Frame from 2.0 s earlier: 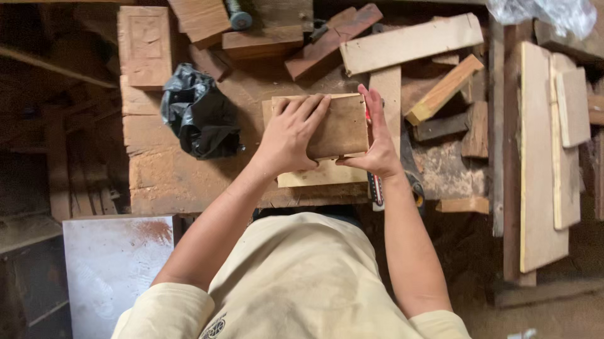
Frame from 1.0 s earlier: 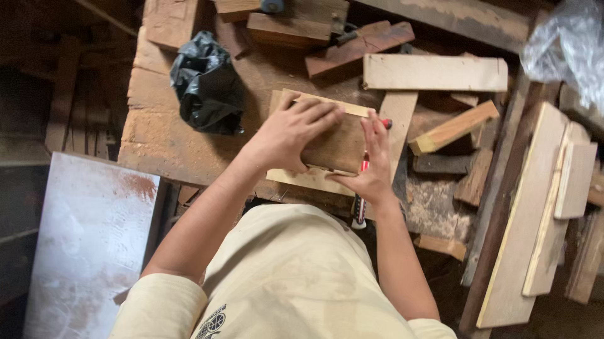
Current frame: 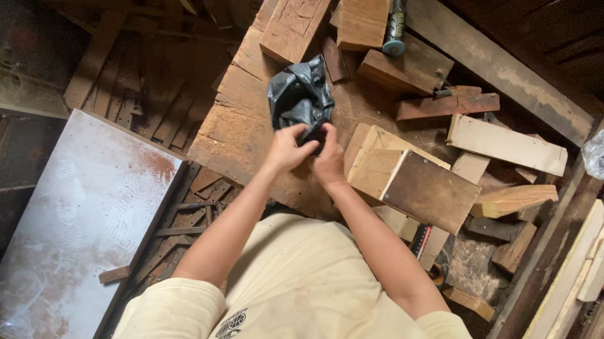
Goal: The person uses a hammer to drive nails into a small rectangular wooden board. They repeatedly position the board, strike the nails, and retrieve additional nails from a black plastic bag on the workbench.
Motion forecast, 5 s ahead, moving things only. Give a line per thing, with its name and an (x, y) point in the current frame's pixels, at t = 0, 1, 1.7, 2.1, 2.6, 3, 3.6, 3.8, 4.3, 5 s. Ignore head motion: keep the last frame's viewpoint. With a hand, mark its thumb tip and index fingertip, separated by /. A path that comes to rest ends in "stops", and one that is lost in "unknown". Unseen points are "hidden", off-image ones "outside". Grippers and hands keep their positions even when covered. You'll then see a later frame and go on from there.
black plastic bag: (301, 97) (294, 109) (303, 100) (304, 96) (300, 97) (285, 110) (280, 117) (281, 114) (277, 114) (274, 129)
left hand: (313, 143)/(310, 133) (278, 143)/(289, 129) (293, 109)/(300, 100) (284, 108)/(291, 106) (283, 105)/(288, 103) (265, 126)/(274, 127) (267, 135)/(278, 127) (269, 128)/(270, 131) (264, 124)/(266, 129) (270, 123)/(269, 121)
right hand: (308, 144)/(319, 125) (318, 161)/(312, 152) (309, 122)/(307, 121) (313, 119)/(312, 111) (299, 123)/(305, 119) (289, 135)/(291, 129) (289, 134)/(288, 134) (290, 137)/(290, 137) (287, 129)/(286, 129) (281, 120)/(277, 119)

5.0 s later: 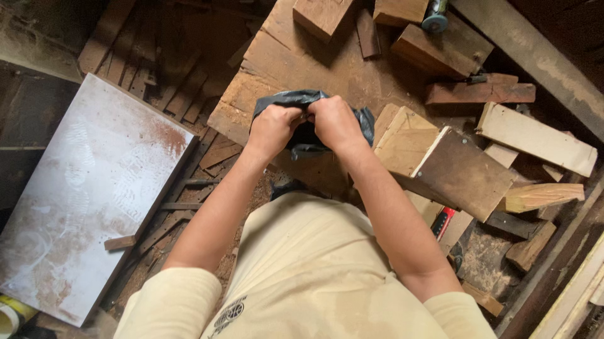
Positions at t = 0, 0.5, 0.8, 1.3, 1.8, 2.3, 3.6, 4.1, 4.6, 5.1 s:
black plastic bag: (307, 124) (306, 141) stops
red claw hammer: (444, 219) (444, 219) (444, 219) (444, 219) (444, 219) (444, 219) (460, 229) (465, 207) (507, 220) (499, 223)
bunch of nails: (304, 114) (335, 117) (355, 132) (376, 148) (381, 142) (377, 149) (402, 152) stops
single steel nail: hidden hidden hidden hidden hidden hidden (369, 123) (454, 200) (456, 206) (452, 206)
left hand: (302, 118)/(301, 116) (330, 120)/(326, 119) (364, 101)/(359, 99) (354, 145)/(361, 140) (353, 152)/(370, 143) (348, 151)/(357, 143) (365, 120)/(370, 118) (448, 182)/(462, 177) (456, 192)/(468, 192) (481, 189)/(492, 177)
right hand: (314, 116)/(309, 115) (340, 121)/(331, 112) (384, 106)/(383, 93) (363, 151)/(366, 143) (349, 155)/(365, 146) (346, 169)/(359, 155) (432, 223)/(456, 221) (435, 219)/(454, 209) (434, 217)/(468, 208) (429, 206)/(457, 203)

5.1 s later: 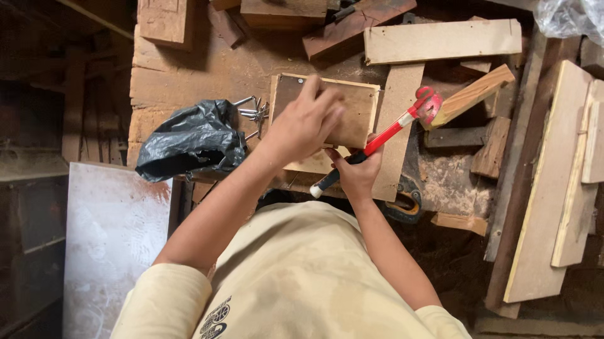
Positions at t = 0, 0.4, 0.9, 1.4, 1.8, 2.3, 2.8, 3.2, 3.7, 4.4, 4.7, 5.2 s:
red claw hammer: (381, 139) (381, 142) (380, 142) (382, 144) (389, 147) (392, 151) (409, 152) (414, 150) (419, 147) (384, 185) (390, 183) (398, 194)
single steel nail: (322, 143) (324, 144) (327, 145) (324, 153) (328, 141) (326, 126) (332, 129) (337, 132) (335, 132) (336, 139) (339, 137) (337, 141)
left hand: (335, 114)/(338, 97) (332, 126)/(343, 95) (322, 167)/(359, 86) (323, 167)/(355, 95) (329, 159)/(339, 125) (332, 134)/(338, 123) (336, 133)/(343, 120) (337, 137)/(345, 121) (333, 137)/(333, 128) (338, 142)/(336, 134) stops
right hand: (331, 153)/(357, 138) (326, 155)/(354, 138) (328, 156)/(353, 138) (331, 157)/(355, 136) (334, 153)/(360, 138) (333, 161)/(367, 147) (346, 166)/(377, 150) (350, 166)/(381, 151) (389, 174)/(399, 143) (384, 225)/(394, 181) (390, 220)/(403, 179) (386, 219)/(398, 178)

